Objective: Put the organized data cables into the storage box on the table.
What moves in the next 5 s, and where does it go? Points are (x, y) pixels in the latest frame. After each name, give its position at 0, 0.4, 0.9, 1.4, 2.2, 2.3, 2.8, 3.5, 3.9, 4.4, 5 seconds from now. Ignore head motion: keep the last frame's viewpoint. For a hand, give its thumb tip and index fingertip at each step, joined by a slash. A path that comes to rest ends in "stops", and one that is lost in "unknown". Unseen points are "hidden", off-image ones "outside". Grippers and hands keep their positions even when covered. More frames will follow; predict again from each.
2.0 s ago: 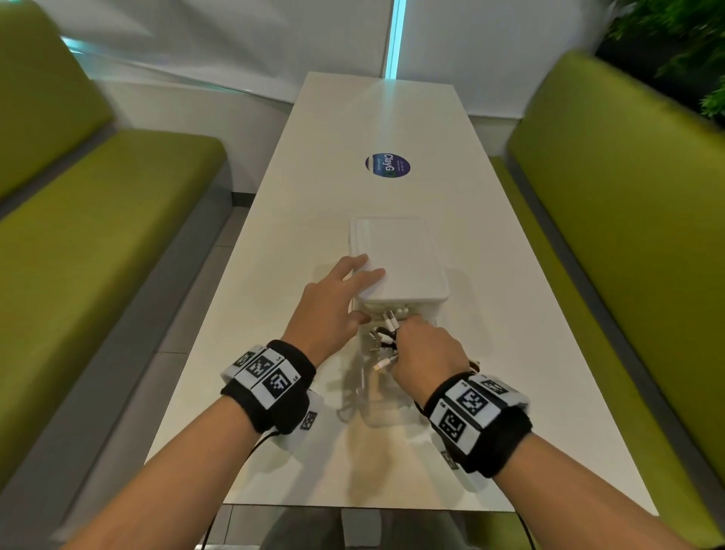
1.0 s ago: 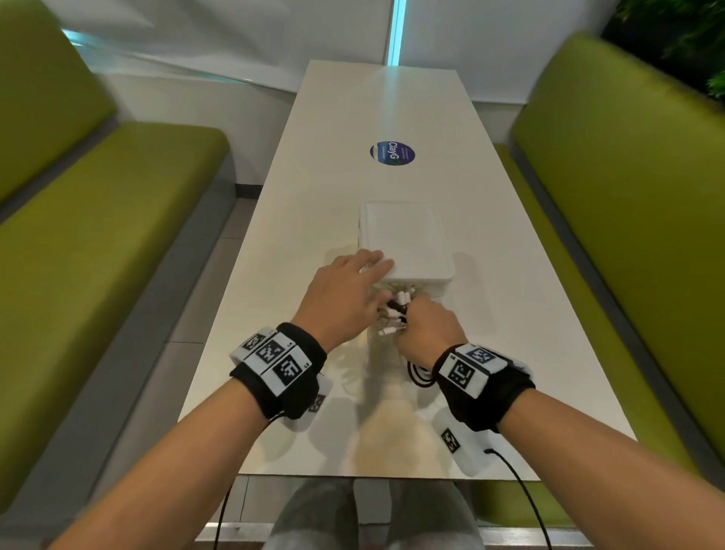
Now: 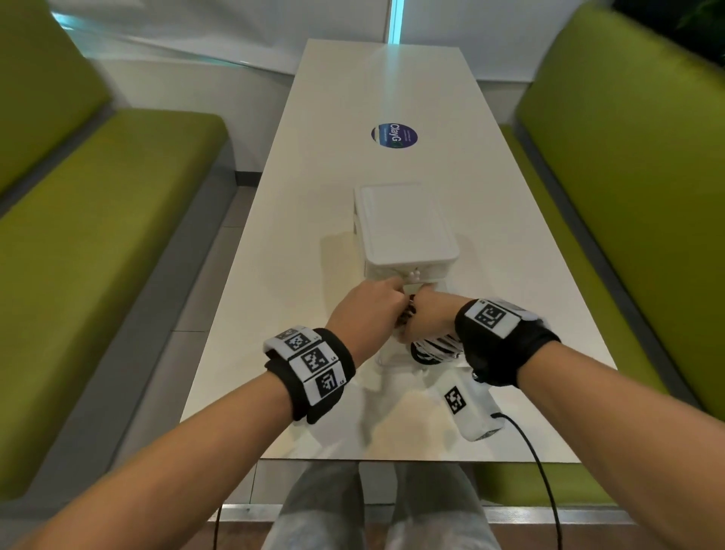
bundle of black and white data cables: (424, 336) (422, 338) (428, 336) (417, 324) (415, 304) (415, 304) (416, 310) (419, 310) (417, 300) (410, 293) (407, 291)
left hand: (392, 312)/(399, 308) (390, 312)/(400, 311) (399, 312)/(422, 300) (399, 304)/(408, 303) (386, 332)/(414, 281) (387, 330)/(412, 282) (398, 326)/(418, 280) (404, 323)/(420, 285) (411, 317)/(415, 275) (409, 315)/(411, 269) (408, 320)/(394, 264)
right hand: (402, 335)/(407, 326) (393, 327)/(402, 314) (410, 322)/(420, 294) (408, 330)/(426, 305) (402, 311)/(415, 290) (402, 317)/(420, 290) (409, 345)/(429, 295) (436, 332)/(436, 329) (429, 329)/(419, 280) (415, 325)/(413, 280) (413, 315)/(399, 270)

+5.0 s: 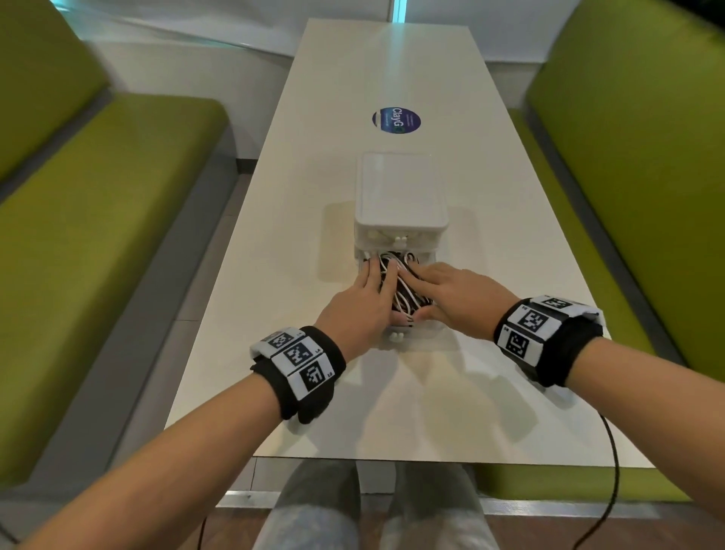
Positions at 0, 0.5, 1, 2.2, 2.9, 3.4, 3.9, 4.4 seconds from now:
bundle of black and white data cables: (404, 285) (405, 287) (403, 286) (393, 281) (390, 282) (390, 282) (387, 276) (391, 281)
clear plastic drawer: (401, 302) (401, 302) (401, 302) (401, 302) (401, 302) (391, 292) (388, 283) (389, 290)
left hand: (404, 315)/(391, 256) (406, 313)/(395, 258) (404, 309)/(399, 257) (381, 281)/(389, 213) (368, 234)/(377, 203) (370, 234)/(378, 206) (368, 234)/(379, 202) (369, 238)/(379, 212)
right hand: (410, 310)/(396, 262) (401, 321)/(394, 263) (402, 315)/(399, 271) (388, 357)/(386, 281) (406, 335)/(397, 287) (397, 329)/(384, 270) (398, 318)/(384, 266) (404, 319)/(411, 284)

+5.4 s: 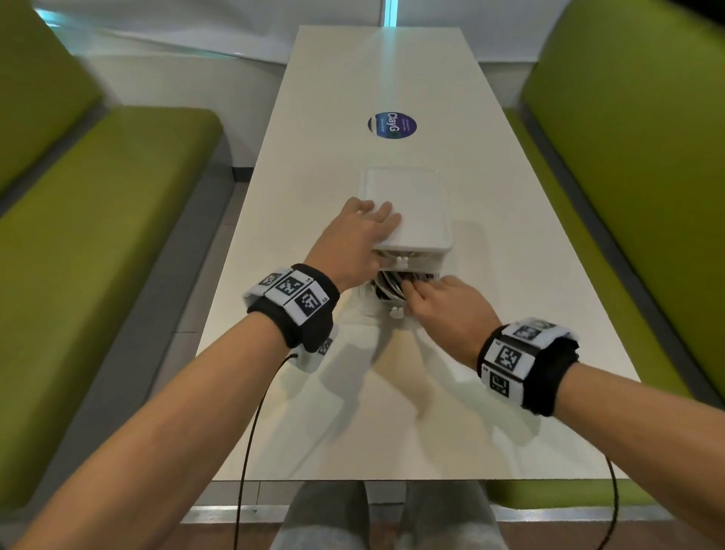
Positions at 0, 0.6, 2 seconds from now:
left hand: (393, 261)/(395, 219) (381, 312)/(382, 220) (351, 279)/(380, 233)
right hand: (427, 308)/(416, 290) (418, 307)/(418, 226) (422, 285)/(422, 241)

